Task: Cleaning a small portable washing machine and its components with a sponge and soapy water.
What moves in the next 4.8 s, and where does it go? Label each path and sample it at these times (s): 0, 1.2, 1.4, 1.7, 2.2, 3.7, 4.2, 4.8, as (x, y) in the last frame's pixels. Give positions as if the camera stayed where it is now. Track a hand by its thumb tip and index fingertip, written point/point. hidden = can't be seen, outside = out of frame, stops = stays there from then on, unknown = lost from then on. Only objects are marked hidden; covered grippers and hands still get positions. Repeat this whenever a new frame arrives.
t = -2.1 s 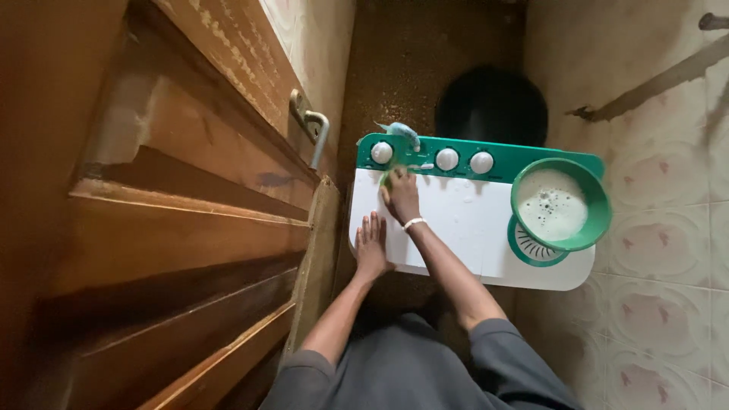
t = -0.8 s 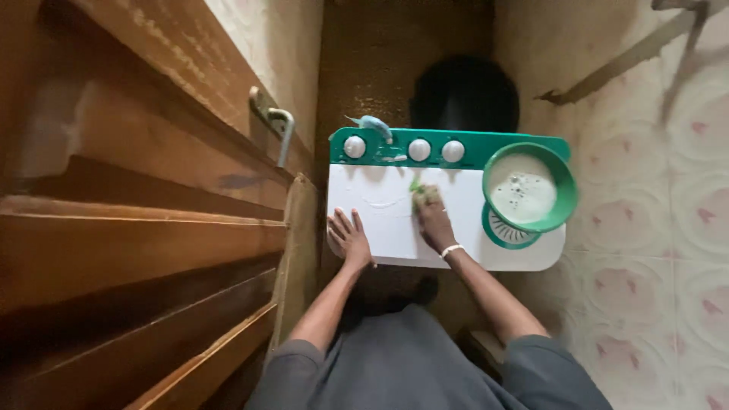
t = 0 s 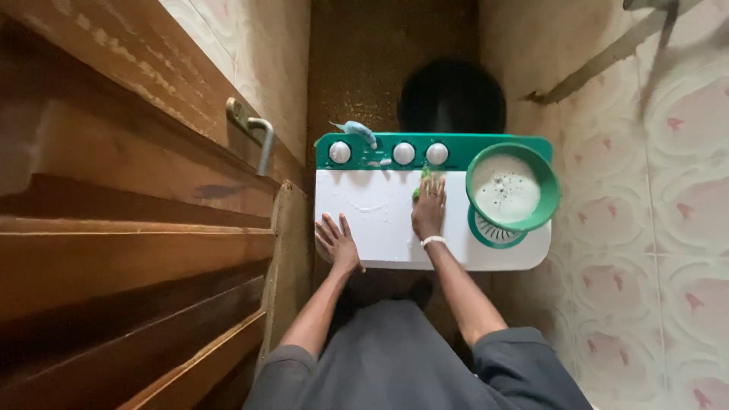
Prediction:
green sponge: (424, 182) (366, 246) (372, 245) (380, 244) (416, 172) (417, 149) (410, 187) (416, 137)
left hand: (362, 270)/(336, 216) (340, 238)/(320, 210) (344, 221)/(334, 212) (348, 232)/(336, 203) (369, 248)/(357, 205) (375, 261)/(357, 203) stops
right hand: (418, 199)/(424, 177) (370, 270)/(356, 240) (333, 253)/(333, 239) (385, 261)/(369, 245) (410, 187)/(418, 166) (416, 162)/(418, 139) (401, 197)/(413, 177) (415, 141)/(416, 131)

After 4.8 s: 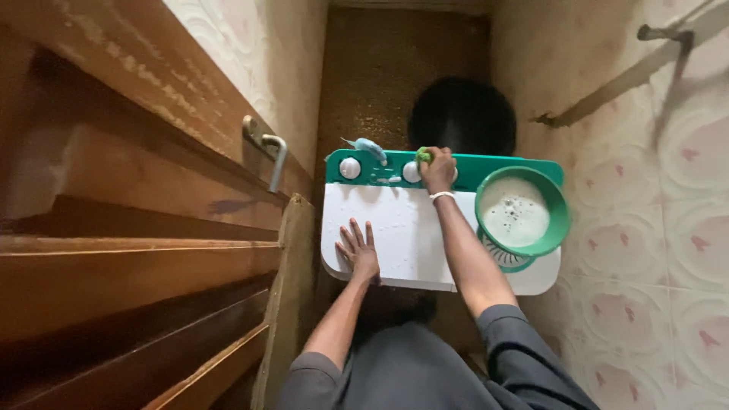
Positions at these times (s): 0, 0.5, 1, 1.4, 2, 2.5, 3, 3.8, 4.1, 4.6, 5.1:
green sponge: (424, 156) (374, 169) (373, 172) (399, 202) (385, 182) (374, 179) (394, 203) (414, 193) (342, 206) (436, 257) (439, 203)
left hand: (377, 280)/(364, 222) (378, 269)/(361, 221) (376, 247)/(365, 217) (381, 277)/(363, 220) (376, 270)/(361, 217) (382, 278)/(366, 219) (377, 263)/(366, 218) (382, 277)/(366, 222) (384, 280)/(369, 226) stops
right hand: (423, 160)/(425, 150) (380, 172)/(377, 168) (374, 179)/(373, 178) (391, 207)/(404, 190) (383, 186)/(387, 176) (374, 188)/(373, 174) (395, 217)/(390, 206) (410, 194)/(418, 187) (348, 211)/(346, 202) (432, 261)/(442, 253) (434, 210)/(444, 202)

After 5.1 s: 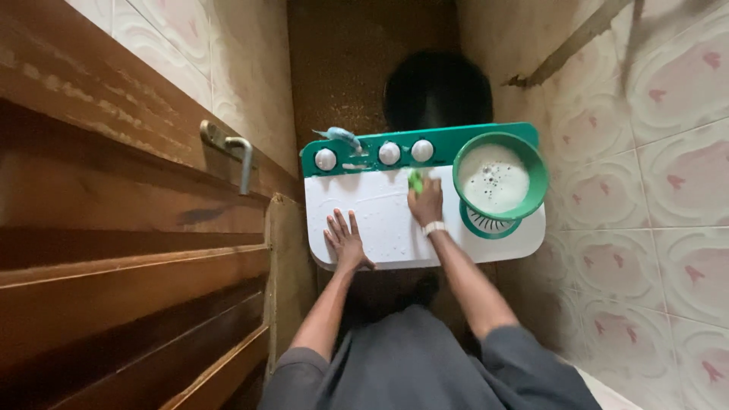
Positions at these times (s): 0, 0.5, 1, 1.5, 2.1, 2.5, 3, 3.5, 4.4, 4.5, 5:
green sponge: (416, 181) (422, 205) (408, 219) (409, 180) (374, 232) (323, 221) (363, 252) (387, 248) (401, 193) (393, 181) (362, 147)
left hand: (377, 266)/(345, 210) (377, 267)/(345, 212) (378, 265)/(346, 211) (370, 262)/(356, 211) (350, 260)/(319, 230) (340, 263)/(333, 246) (339, 217)/(342, 208) (334, 247)/(332, 223) stops
right hand: (411, 189)/(420, 179) (417, 209)/(424, 201) (412, 231)/(412, 213) (410, 189)/(412, 175) (367, 250)/(359, 232) (329, 225)/(322, 222) (364, 279)/(353, 255) (389, 262)/(376, 250) (395, 196)/(404, 189) (388, 186)/(396, 178) (360, 153)/(361, 147)

